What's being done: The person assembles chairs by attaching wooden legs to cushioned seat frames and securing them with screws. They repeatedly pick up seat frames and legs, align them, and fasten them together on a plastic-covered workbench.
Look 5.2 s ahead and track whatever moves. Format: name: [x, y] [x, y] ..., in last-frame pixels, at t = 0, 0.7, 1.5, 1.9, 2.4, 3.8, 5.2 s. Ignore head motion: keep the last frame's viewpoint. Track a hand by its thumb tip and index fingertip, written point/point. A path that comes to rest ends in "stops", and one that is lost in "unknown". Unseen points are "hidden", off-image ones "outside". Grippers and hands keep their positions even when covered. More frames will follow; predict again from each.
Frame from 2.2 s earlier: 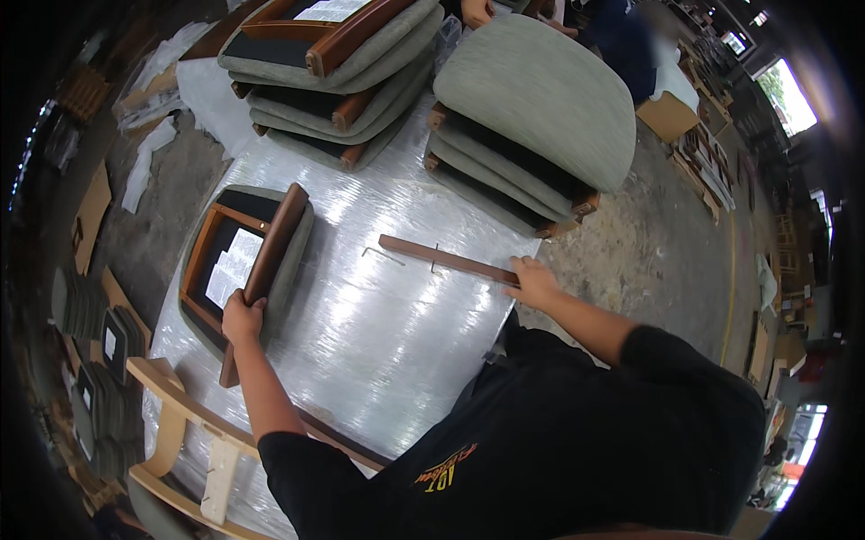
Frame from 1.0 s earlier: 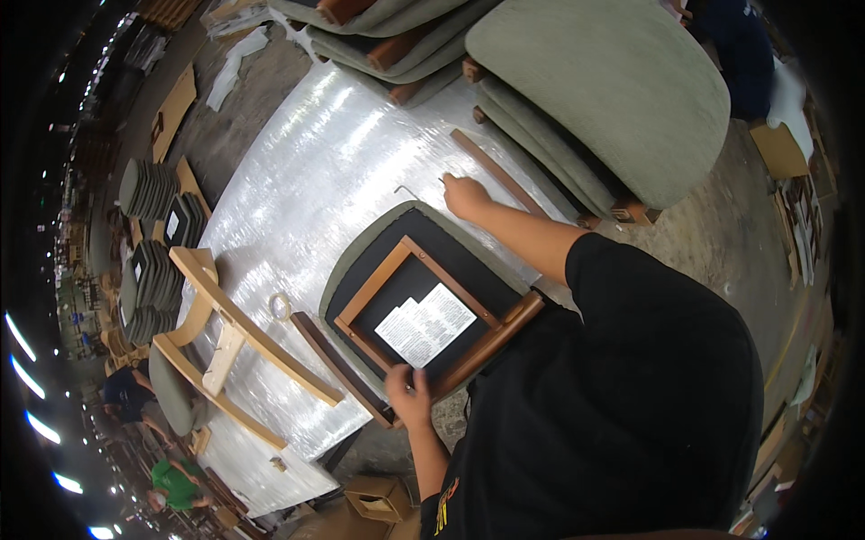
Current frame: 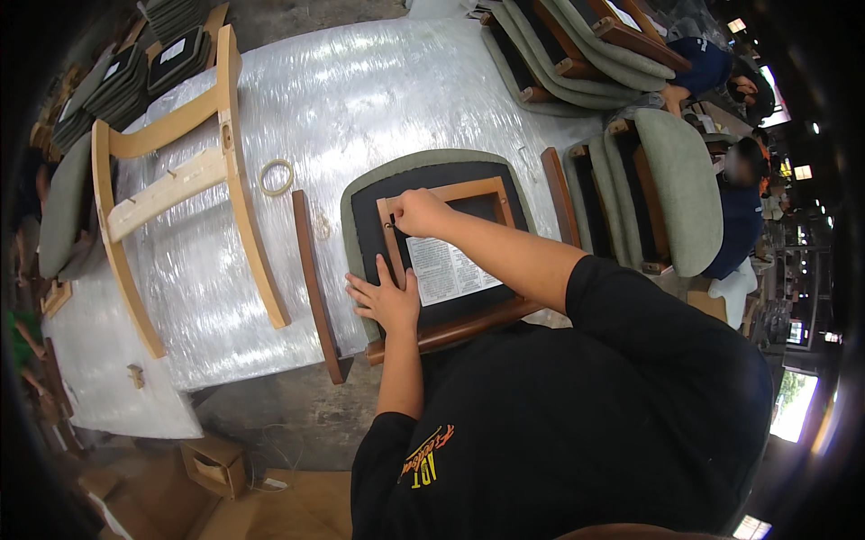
black hex key: [392, 221] [451, 206] [509, 192] [506, 191] [504, 191] [523, 266] [528, 259]
left hand: [407, 275]/[376, 258] [398, 226]/[396, 212] [389, 233]/[356, 205] [451, 213]/[448, 193] [496, 195]/[496, 188] [501, 272]/[500, 258] [530, 263]/[527, 258]
right hand: [399, 216]/[400, 219] [381, 230]/[395, 240] [518, 189]/[519, 198] [514, 188]/[518, 196] [518, 200]/[523, 212] [534, 267]/[539, 276] [532, 268]/[531, 263]

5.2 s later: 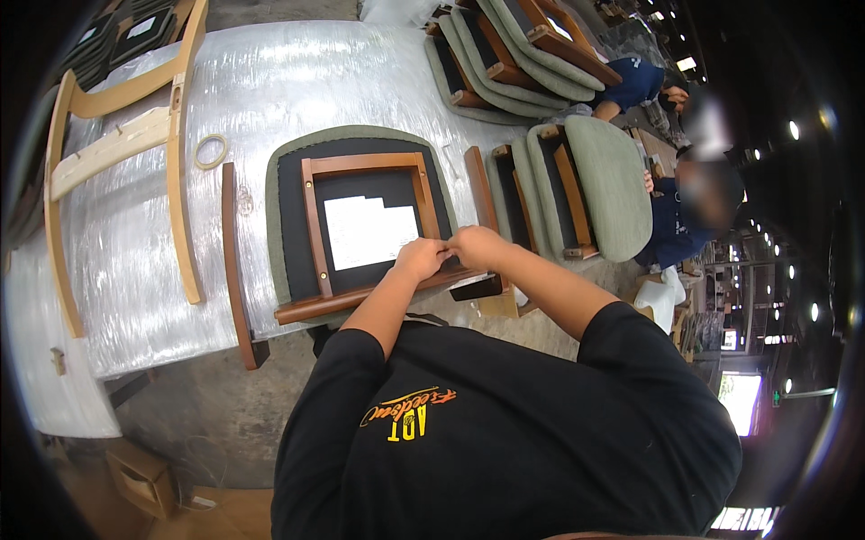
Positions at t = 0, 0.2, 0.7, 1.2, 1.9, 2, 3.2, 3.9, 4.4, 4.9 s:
dark L-shaped wooden chair leg: [484, 205] [484, 205] [484, 205] [484, 205] [484, 205] [484, 205] [484, 205] [550, 216] [537, 291] [503, 292]
dark L-shaped wooden chair leg: [232, 267] [232, 267] [232, 267] [232, 267] [232, 267] [232, 267] [232, 267] [233, 244] [213, 239] [214, 246]
black hex key: [446, 248] [445, 248] [445, 247] [337, 268] hidden hidden [465, 196] stops
left hand: [448, 251]/[445, 248] [447, 251]/[443, 250] [407, 263]/[407, 250] [309, 289]/[306, 282] [328, 276]/[328, 272] [327, 273]/[327, 270] [334, 132]/[321, 133] [286, 280]/[270, 270] [244, 290]/[230, 297] [243, 299]/[245, 316]
right hand: [450, 252]/[449, 250] [450, 250]/[455, 246] [454, 244]/[459, 246] [340, 267]/[351, 271] [320, 283]/[336, 288] [320, 279]/[334, 279] [393, 303]/[394, 284] [546, 297]/[558, 290] [497, 266]/[501, 256] [479, 268]/[483, 254]

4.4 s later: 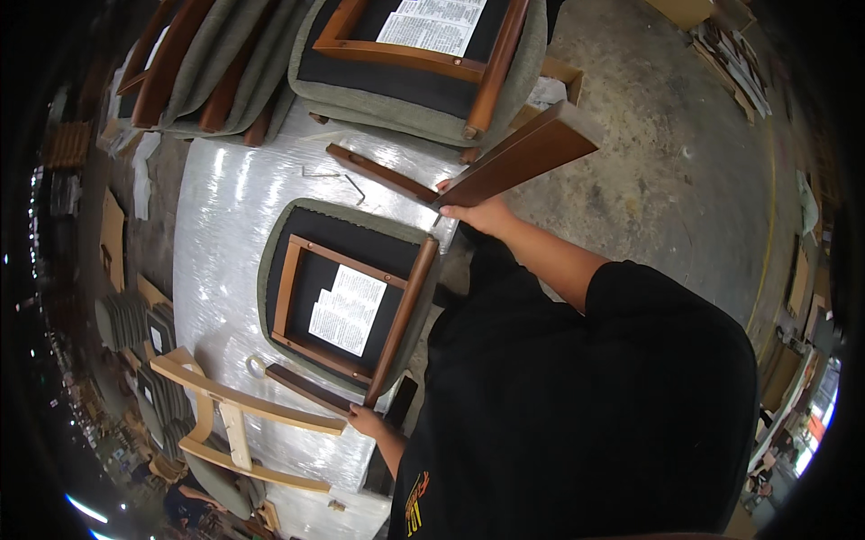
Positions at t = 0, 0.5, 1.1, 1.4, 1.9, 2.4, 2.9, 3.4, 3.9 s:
dark L-shaped wooden chair leg: [520, 157] [492, 197] [492, 172] [497, 147] [496, 152] [498, 151] [500, 169] [489, 168] [381, 89]
dark L-shaped wooden chair leg: [314, 391] [318, 393] [326, 387] [280, 444] [363, 457] [369, 448] [379, 456] [361, 461] [280, 491]
left hand: [349, 402]/[352, 406] [354, 407]/[369, 405] [379, 406]/[379, 416] [355, 486]/[354, 489] [370, 408]/[353, 407] [377, 407]/[354, 402] [378, 398]/[363, 395] [368, 404]/[366, 397] [338, 490]/[340, 488]
right hand: [441, 214]/[439, 192] [436, 228]/[429, 204] [435, 236]/[426, 208] [436, 222]/[431, 196] [432, 226]/[429, 201] [435, 226]/[431, 200] [429, 250]/[431, 209] [430, 232]/[432, 205] [463, 180]/[463, 131]

